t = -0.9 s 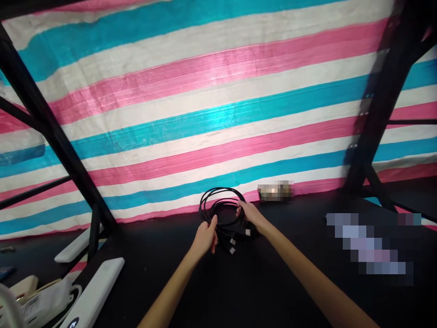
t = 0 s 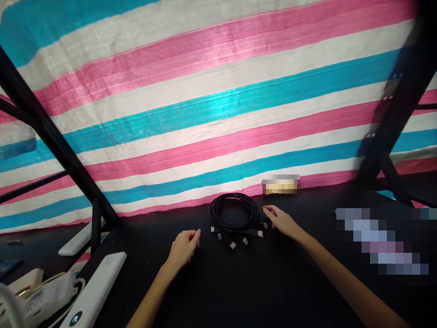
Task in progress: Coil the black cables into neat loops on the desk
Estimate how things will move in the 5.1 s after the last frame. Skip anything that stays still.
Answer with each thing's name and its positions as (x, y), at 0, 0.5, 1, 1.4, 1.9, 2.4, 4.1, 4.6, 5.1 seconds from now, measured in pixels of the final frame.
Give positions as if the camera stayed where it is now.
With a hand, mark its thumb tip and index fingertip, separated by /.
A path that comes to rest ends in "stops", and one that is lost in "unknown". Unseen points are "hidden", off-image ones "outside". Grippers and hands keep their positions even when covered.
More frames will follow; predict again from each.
left hand: (201, 230)/(197, 249) (201, 244)/(197, 260) stops
right hand: (265, 210)/(262, 210) (267, 220)/(263, 217) (266, 220)/(263, 217) (261, 212)/(261, 221) (252, 222)/(250, 219) (251, 224)/(249, 217) (252, 219)/(249, 217) (252, 218)/(250, 217) (252, 218)/(249, 212)

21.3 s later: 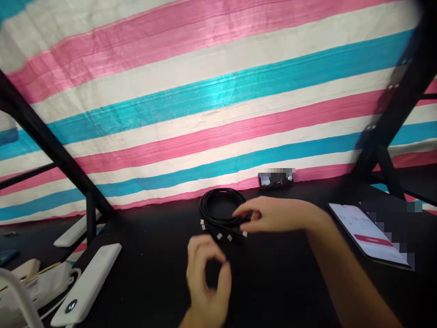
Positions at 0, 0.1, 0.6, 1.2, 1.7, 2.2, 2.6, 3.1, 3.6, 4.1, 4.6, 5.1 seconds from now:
single black cable: (223, 207) (223, 207) (207, 207) (167, 216) (168, 216) (160, 197) (186, 190) (211, 206) (216, 203) (204, 199) (197, 190) (193, 179)
bundle of coiled black cables: (223, 211) (223, 211) (208, 212) (168, 220) (168, 220) (159, 220) stops
right hand: (246, 232)/(238, 222) (245, 210)/(246, 202) (226, 213)/(230, 216) (225, 223)/(222, 216) (226, 224)/(223, 215) (218, 217)/(220, 213) (219, 172)/(205, 173) (213, 181)/(206, 191) (217, 181)/(213, 178) (233, 164)/(227, 168) (275, 153)/(277, 154) (338, 130)/(340, 136)

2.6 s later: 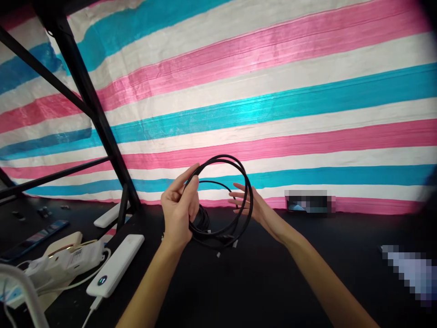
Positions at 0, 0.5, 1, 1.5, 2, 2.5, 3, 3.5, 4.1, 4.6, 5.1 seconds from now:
single black cable: (221, 198) (237, 218) (243, 215) (232, 209) (227, 199) (226, 188) (245, 205) (290, 201) (317, 229) (306, 221) (304, 218)
left hand: (198, 177)/(198, 164) (218, 183)/(221, 177) (229, 196)/(225, 179) (192, 170)/(193, 189) (129, 167)/(131, 180) (105, 183)/(113, 185) (187, 173)/(196, 162) (279, 245)/(259, 206) (257, 247)/(244, 211) (256, 252)/(244, 237) (252, 231)/(245, 239)
right hand: (249, 185)/(232, 184) (241, 193)/(230, 202) (248, 194)/(243, 191) (266, 180)/(258, 182) (315, 175)/(318, 177) (403, 160)/(405, 168) (364, 156)/(355, 165) (404, 146)/(403, 162) outside outside outside

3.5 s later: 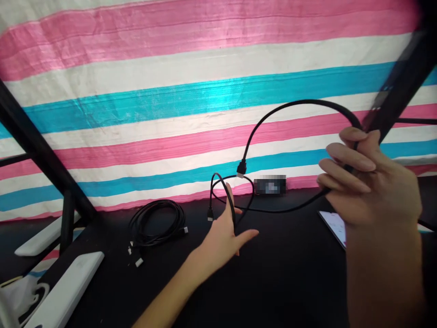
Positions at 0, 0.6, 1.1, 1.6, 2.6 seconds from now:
single black cable: (263, 187) (284, 209) (276, 203) (274, 201) (197, 212)
left hand: (254, 230)/(234, 194) (234, 234)/(219, 201) (233, 240)/(221, 227) (228, 220)/(222, 229) (50, 163)/(84, 147)
right hand: (360, 124)/(357, 140) outside (410, 124)/(404, 130) (410, 126)/(396, 130) (279, 172)/(287, 192)

